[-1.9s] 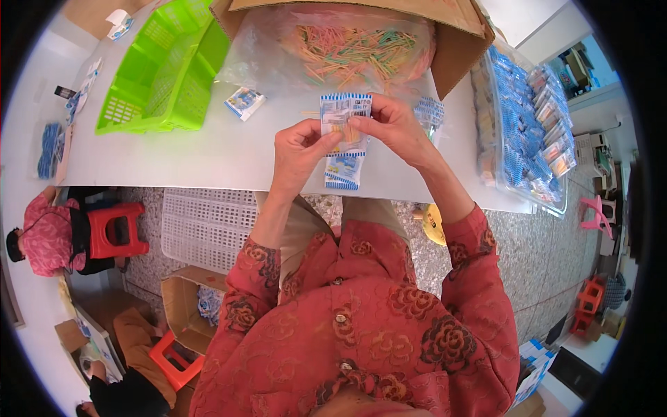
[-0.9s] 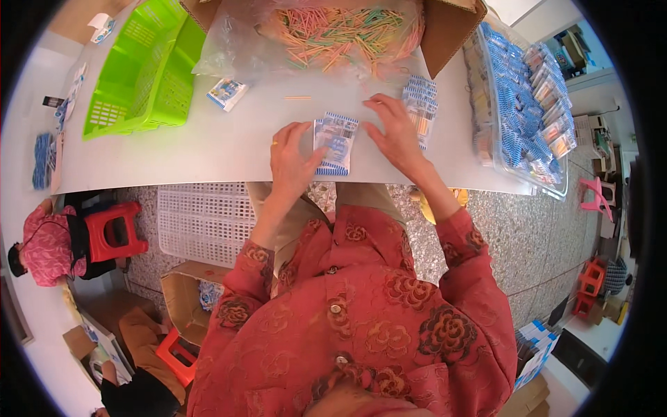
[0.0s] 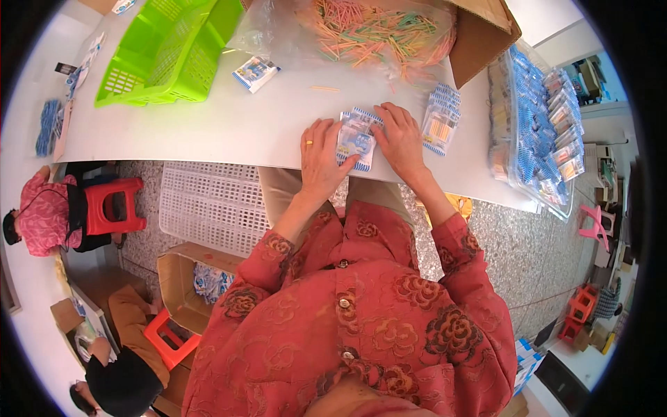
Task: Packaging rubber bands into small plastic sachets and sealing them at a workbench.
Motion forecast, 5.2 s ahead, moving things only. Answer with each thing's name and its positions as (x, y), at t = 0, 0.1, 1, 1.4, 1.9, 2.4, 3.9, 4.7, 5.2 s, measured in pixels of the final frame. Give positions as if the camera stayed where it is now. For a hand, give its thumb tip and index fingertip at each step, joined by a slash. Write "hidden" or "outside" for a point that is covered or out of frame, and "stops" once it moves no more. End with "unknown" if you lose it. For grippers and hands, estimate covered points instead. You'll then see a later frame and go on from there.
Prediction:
blue-and-white plastic sachet: (356, 139) (356, 139) (356, 139) (356, 139) (356, 139) (360, 133) (361, 151) (348, 137) (340, 120)
left hand: (352, 157)/(339, 123) (351, 157)/(339, 124) (352, 158)/(338, 125) (352, 159)/(337, 125) (351, 156)/(335, 122) (347, 131)/(345, 131) (355, 160)/(348, 154) (348, 146)/(346, 139) (342, 135)/(339, 133)
right hand: (376, 128)/(379, 108) (374, 131)/(375, 112) (369, 127)/(368, 112) (371, 126)/(369, 115) (368, 122)/(370, 117) (368, 123)/(370, 115) (366, 156)/(370, 148) (355, 142)/(350, 135) (386, 57)/(382, 54)

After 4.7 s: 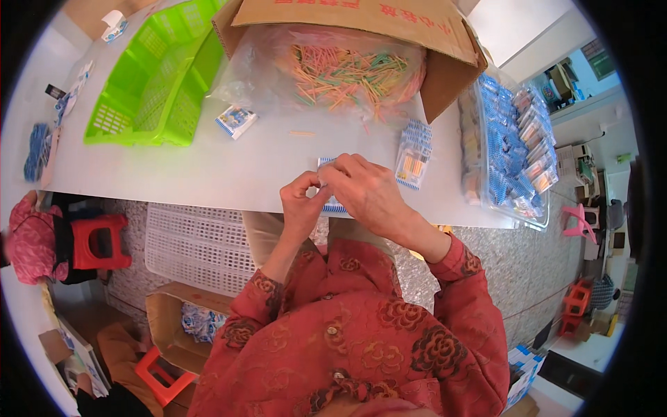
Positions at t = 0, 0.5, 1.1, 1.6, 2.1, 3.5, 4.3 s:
blue-and-white plastic sachet: (326, 182) (322, 166) (309, 166) (314, 177) (312, 171) (318, 173) (322, 172)
bunch of colored sticks: hidden hidden hidden hidden hidden (353, 67) (360, 126)
left hand: (327, 188)/(324, 181) (320, 178)/(318, 176) (310, 179)/(306, 176) (315, 182)/(312, 176) (311, 181)/(308, 179) (313, 184)/(310, 182) (313, 182)/(311, 174)
right hand: (333, 186)/(328, 180) (359, 101)/(355, 98) (315, 164)/(305, 152) (318, 177)/(322, 173) (340, 89)/(339, 81) (347, 74)/(346, 63) (352, 130)/(353, 127)

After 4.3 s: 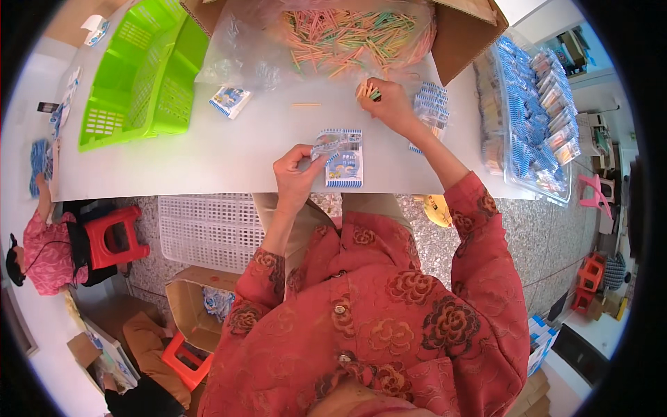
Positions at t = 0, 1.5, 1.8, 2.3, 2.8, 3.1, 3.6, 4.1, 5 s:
blue-and-white plastic sachet: (330, 145) (345, 131) (351, 119) (351, 105) (344, 102) (307, 110) (277, 124) (272, 127) (293, 126)
bunch of colored sticks: (369, 92) (379, 101) (373, 86) (359, 86) (347, 90) (313, 97) (277, 113) (271, 116) (296, 115)
single pale orange stick: (304, 104) (304, 104) (304, 104) (304, 104) (304, 104) (304, 104) (304, 104) (304, 103) (308, 77)
left hand: (321, 157)/(318, 147) (344, 146)/(342, 143) (341, 135)/(338, 130) (346, 118)/(341, 115) (340, 118)/(336, 113) (312, 124)/(308, 117) (283, 137)/(276, 123) (277, 140)/(271, 130) (292, 140)/(289, 138)
right hand: (360, 96)/(361, 94) (362, 112)/(364, 110) (361, 102)/(360, 101) (366, 74)/(353, 75) (358, 71)/(338, 70) (363, 83)/(354, 73) (342, 96)/(343, 94) (308, 100)/(314, 95) (317, 82)/(314, 76)

